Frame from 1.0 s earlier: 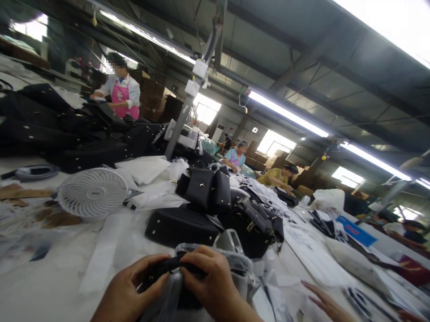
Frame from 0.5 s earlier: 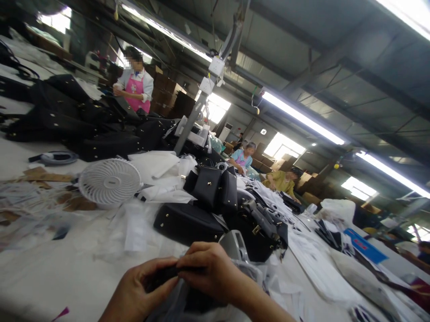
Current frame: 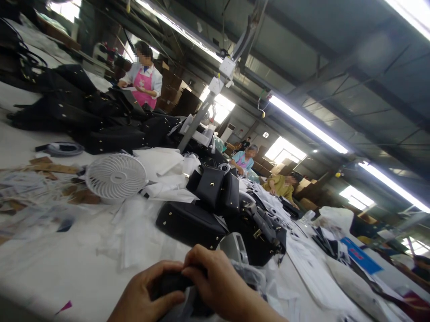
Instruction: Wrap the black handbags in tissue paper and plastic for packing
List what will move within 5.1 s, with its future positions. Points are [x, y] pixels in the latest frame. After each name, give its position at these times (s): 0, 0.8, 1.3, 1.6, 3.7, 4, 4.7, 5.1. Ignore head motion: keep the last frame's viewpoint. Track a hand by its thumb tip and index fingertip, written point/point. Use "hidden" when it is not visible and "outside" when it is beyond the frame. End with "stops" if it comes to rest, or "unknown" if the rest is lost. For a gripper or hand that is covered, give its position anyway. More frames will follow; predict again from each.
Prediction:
black handbag with wrapped buckle strap: [198, 302] [183, 304] [177, 309] [183, 303] hidden [195, 296] [182, 301] [181, 303]
right hand: [190, 270]/[187, 271] [177, 295]/[179, 270] [183, 290]/[179, 266] [187, 296]/[182, 287] unknown

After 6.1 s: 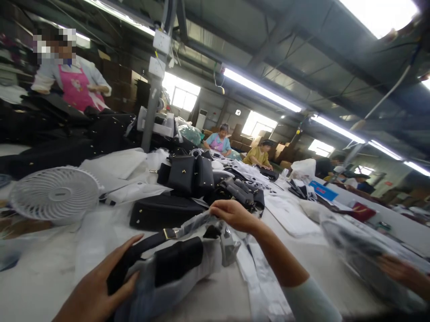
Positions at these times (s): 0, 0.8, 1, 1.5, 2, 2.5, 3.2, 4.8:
black handbag with wrapped buckle strap: [171, 267] [181, 279] [172, 279] [152, 270] [152, 275] [157, 270] [159, 266] [141, 287]
left hand: [137, 266]/[138, 237] [165, 210]/[174, 202] [145, 213]/[158, 206] [121, 223]/[136, 215] [140, 221]/[152, 213] [140, 228]/[161, 213] [144, 230]/[163, 208] [108, 238]/[136, 224]
right hand: [208, 210]/[208, 220] [185, 238]/[187, 206] [172, 217]/[159, 206] [148, 215]/[135, 212] [167, 212]/[153, 207] [174, 211]/[158, 205] [179, 212]/[162, 205] [114, 252]/[100, 250]

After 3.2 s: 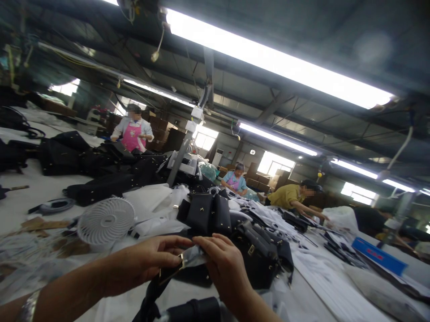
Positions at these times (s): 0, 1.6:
black handbag with wrapped buckle strap: [188, 306] outside
left hand: [182, 262]/[193, 244] [156, 263]/[170, 256]
right hand: [205, 251]/[193, 241] [156, 279]/[147, 275]

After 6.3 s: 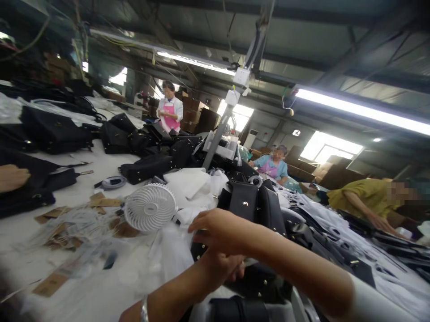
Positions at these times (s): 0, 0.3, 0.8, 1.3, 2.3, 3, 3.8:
black handbag with wrapped buckle strap: [239, 309] hidden hidden hidden [252, 276] outside hidden
coiled strap in plastic wrap: hidden hidden hidden hidden [195, 199] outside outside
left hand: [251, 249]/[245, 267] [257, 259]/[254, 272] [257, 265]/[263, 273] [248, 259]/[252, 274] [258, 259]/[248, 273] outside outside
right hand: [196, 244]/[188, 239] [169, 198]/[167, 205] [184, 229]/[177, 225] [178, 223]/[181, 217] [196, 194]/[197, 202] outside unknown

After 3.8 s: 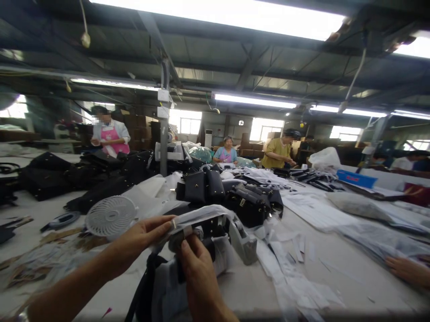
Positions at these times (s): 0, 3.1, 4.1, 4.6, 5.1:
black handbag with wrapped buckle strap: [185, 268] [190, 253] [178, 267] stops
brown paper strip: hidden [249, 238] [191, 235] [186, 232] [194, 242]
left hand: [172, 224]/[179, 219] [182, 219]/[182, 220] [188, 228]/[188, 229] [188, 230]/[190, 221] [188, 230]/[186, 220]
right hand: [183, 238]/[179, 224] [255, 244]/[253, 248] [190, 234]/[183, 230] [190, 234]/[185, 225] [209, 233]/[198, 232]

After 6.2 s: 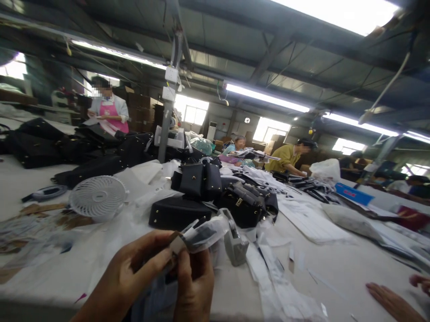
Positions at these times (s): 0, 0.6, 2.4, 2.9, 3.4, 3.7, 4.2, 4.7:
black handbag with wrapped buckle strap: [168, 286] [167, 284] hidden hidden [186, 251] [176, 257] [175, 259] [179, 260]
brown paper strip: [178, 244] [175, 248] hidden hidden [176, 227] [183, 232] [181, 231] [181, 236]
piece of clear tape: hidden hidden hidden [246, 236] [236, 258] [184, 240] stops
left hand: [175, 249]/[179, 240] [181, 248]/[179, 249] unknown
right hand: [183, 247]/[181, 238] [182, 250]/[180, 242] [243, 229]/[244, 232] [247, 229]/[246, 234] [237, 248]/[235, 256] [187, 241]/[183, 248] [182, 236]/[177, 236] [184, 241]/[185, 232]

